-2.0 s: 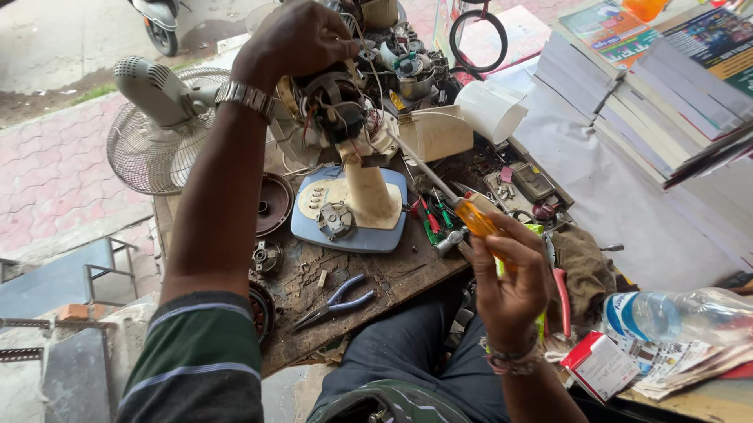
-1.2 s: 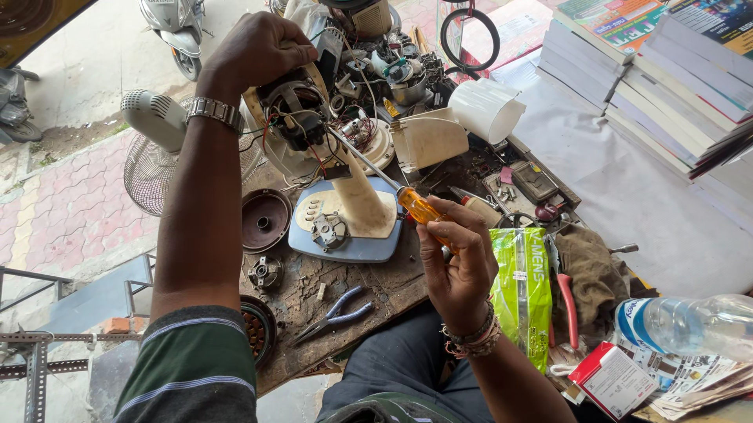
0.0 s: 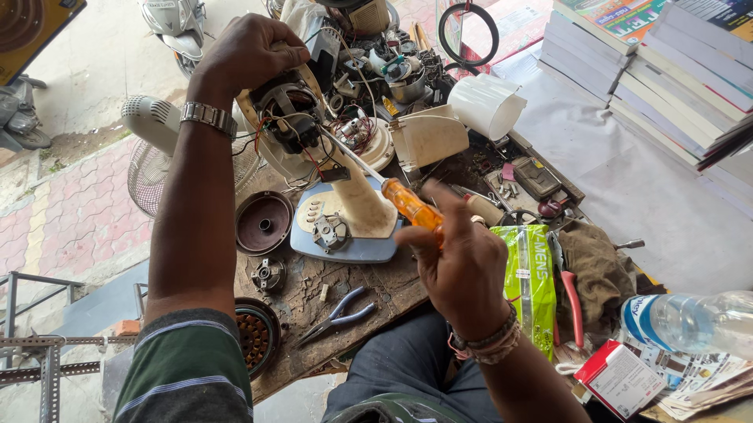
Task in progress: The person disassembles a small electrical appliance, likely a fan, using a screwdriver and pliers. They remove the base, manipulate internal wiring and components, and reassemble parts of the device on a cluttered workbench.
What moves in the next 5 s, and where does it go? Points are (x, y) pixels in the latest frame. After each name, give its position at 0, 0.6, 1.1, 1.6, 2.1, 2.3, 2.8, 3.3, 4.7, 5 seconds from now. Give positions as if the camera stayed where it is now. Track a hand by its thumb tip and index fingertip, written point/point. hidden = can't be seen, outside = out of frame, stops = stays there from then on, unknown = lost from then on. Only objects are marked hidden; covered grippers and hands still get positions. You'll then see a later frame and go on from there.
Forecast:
orange-handled screwdriver: (384, 182) (378, 181) (421, 206) (481, 310) (449, 313) (454, 309) (447, 310) (444, 313) (394, 211) (396, 216)
left hand: (305, 57)/(299, 49) (306, 55)/(300, 47) (300, 64)/(292, 57) (255, 113)/(266, 120) (255, 120)/(260, 127) (256, 124)/(260, 131) (249, 125)/(260, 150) (234, 82)/(249, 99) (314, 79)/(312, 67) (316, 78)/(313, 68)
right hand: (401, 227)/(426, 186) (404, 232)/(407, 196) (443, 249)/(454, 219) (494, 340)/(496, 323) (465, 335)/(468, 316) (467, 332)/(469, 314) (460, 329)/(464, 311) (451, 332)/(457, 322) (417, 258)/(425, 226) (417, 260)/(424, 227)

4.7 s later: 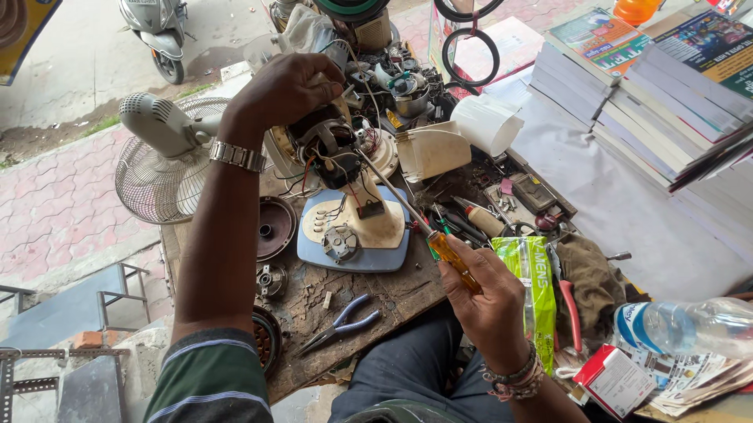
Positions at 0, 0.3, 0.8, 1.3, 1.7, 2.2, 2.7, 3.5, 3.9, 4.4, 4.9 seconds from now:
orange-handled screwdriver: (421, 222) (424, 226) (426, 222) (441, 217) (433, 198) (454, 188) (468, 299) (454, 337) (457, 338) (457, 338) (464, 314)
left hand: (341, 91)/(338, 80) (343, 91)/(339, 82) (342, 87)/(340, 81) (346, 82)/(340, 82) (344, 78)/(340, 80) (347, 73)/(335, 88) (276, 121)/(280, 117) (277, 128)/(279, 134) (267, 116)/(281, 143) (264, 114)/(270, 154) (284, 138)/(279, 128)
right hand: (443, 267)/(452, 237) (443, 269)/(451, 238) (462, 246)/(438, 232) (459, 225)/(453, 197) (450, 248)/(445, 202) (472, 216)/(466, 187) (466, 320)/(479, 299) (449, 352)/(456, 332) (452, 351)/(458, 332) (451, 350)/(457, 332) (465, 334)/(475, 314)

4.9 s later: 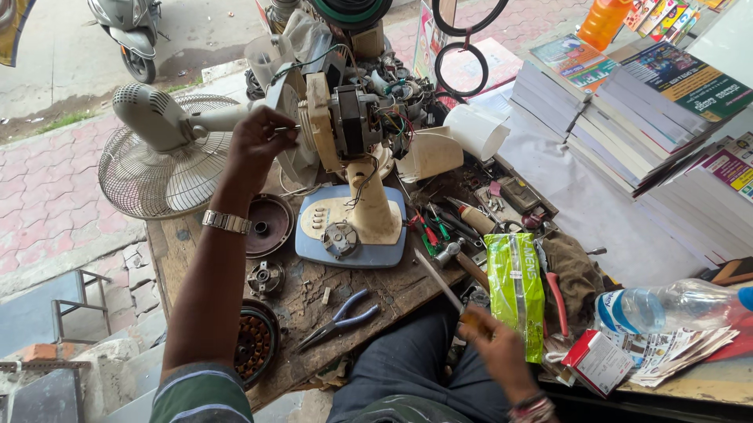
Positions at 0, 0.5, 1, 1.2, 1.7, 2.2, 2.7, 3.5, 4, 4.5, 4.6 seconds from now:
orange-handled screwdriver: (459, 307) (515, 172) (488, 147) (485, 147) (487, 146) (483, 140) (481, 146) (482, 138) (481, 138) (475, 154) (497, 190)
left hand: (299, 131)/(294, 121) (338, 63)/(337, 78) (337, 71)/(344, 75) (336, 72)/(343, 75) (337, 71)/(345, 73) (339, 69)/(346, 71) (339, 70)/(347, 70) (338, 69)/(347, 68) (340, 69)/(348, 68) (336, 67)/(344, 66) (308, 65)/(317, 58)
right hand: (461, 325)/(469, 306) (545, 189)/(589, 168) (531, 147)/(557, 132) (528, 147)/(553, 133) (530, 147)/(553, 133) (532, 138)/(541, 118) (523, 135)/(537, 121) (524, 135)/(544, 114) (522, 135)/(543, 113) (515, 152)/(523, 146) (528, 194)/(533, 187)

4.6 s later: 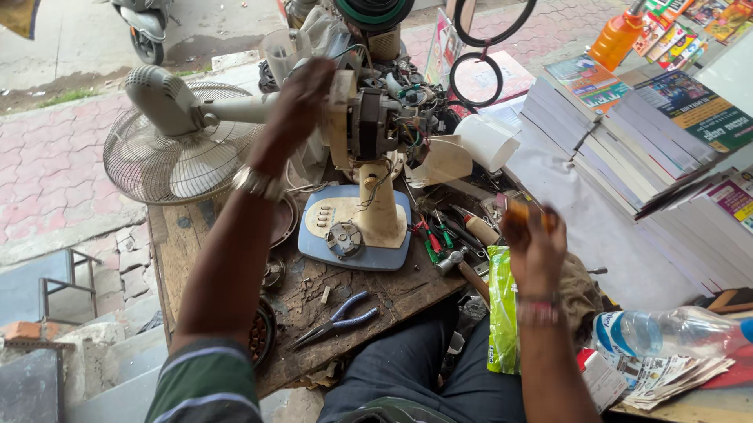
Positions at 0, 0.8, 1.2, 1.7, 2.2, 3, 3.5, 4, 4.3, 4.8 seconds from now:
orange-handled screwdriver: (506, 204) (451, 330) (443, 327) (405, 310) (406, 291) stops
wooden-handled hammer: (467, 271) (467, 271) (467, 271) (467, 271) (467, 271) (467, 271) (467, 271) (467, 274) (465, 269) (520, 144)
lime green plastic packet: (504, 309) (504, 309) (504, 309) (504, 309) (504, 309) (504, 309) (504, 309) (504, 309) (537, 295) (508, 244)
left hand: (330, 66)/(339, 59) (305, 133)/(308, 141) (297, 120)/(303, 151) (309, 130)/(313, 142) (305, 127)/(313, 145) (303, 122)/(309, 151) (303, 130)/(308, 153) (307, 133)/(308, 143) (309, 132)/(307, 134) (313, 129)/(315, 140)
right hand: (536, 211)/(541, 204) (476, 332)/(485, 326) (463, 333)/(471, 323) (419, 328)/(426, 311) (423, 301)/(419, 279) (412, 155)/(412, 130) (403, 224)/(402, 210) (465, 284)/(471, 265) (475, 279)/(476, 263) (504, 173)/(517, 154)

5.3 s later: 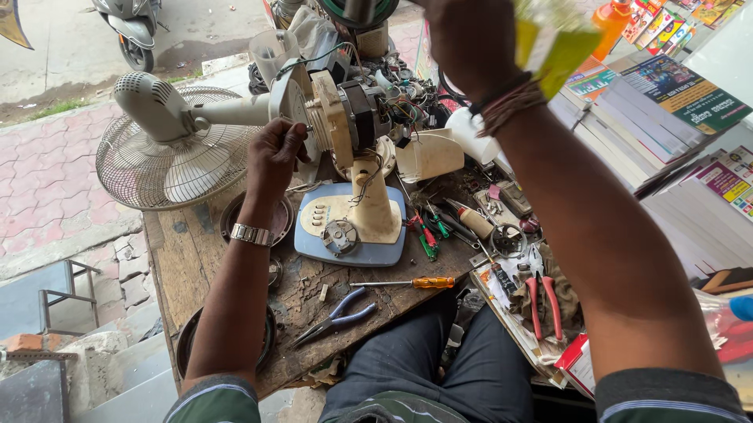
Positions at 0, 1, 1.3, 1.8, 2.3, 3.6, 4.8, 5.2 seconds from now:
wooden-handled hammer: (406, 4) (483, 168) (463, 226) (455, 247) stops
lime green plastic packet: (551, 47) (499, 253) (539, 284) (530, 296) (508, 293) stops
left hand: (305, 123)/(307, 135) (286, 123)/(300, 142) (290, 120)/(300, 146) (284, 114)/(296, 142) (283, 118)/(294, 142) (300, 127)/(302, 141) (286, 113)/(297, 149) (291, 114)/(294, 149)
right hand: (425, 21)/(398, 8) (481, 183)/(487, 154) (467, 239)/(465, 209) (460, 258)/(458, 232) (424, 335)/(415, 318) (428, 334)/(421, 324) stops

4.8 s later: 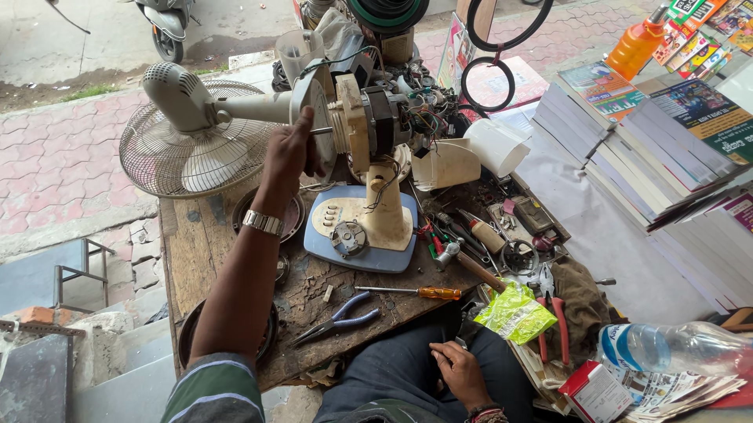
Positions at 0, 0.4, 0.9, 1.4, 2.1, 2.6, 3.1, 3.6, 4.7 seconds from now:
blue-handled needle-nose pliers: (335, 323) (335, 323) (335, 323) (335, 323) (335, 323) (335, 323) (335, 323) (335, 323) (365, 311)
left hand: (306, 114)/(315, 150) (312, 115)/(311, 150) (325, 137)/(320, 133) (318, 134)/(316, 135) (310, 148)/(296, 129) (386, 303)/(394, 300) (353, 286)/(349, 265) (359, 259)/(343, 211) (365, 333)/(356, 300)
right hand: (429, 347)/(426, 340) (430, 347)/(426, 340) (432, 347)/(426, 339) (432, 349)/(426, 340) (433, 350)/(428, 343) (409, 338)/(405, 319) (404, 301)/(402, 279) (435, 364)/(436, 341) (438, 353)/(438, 345)

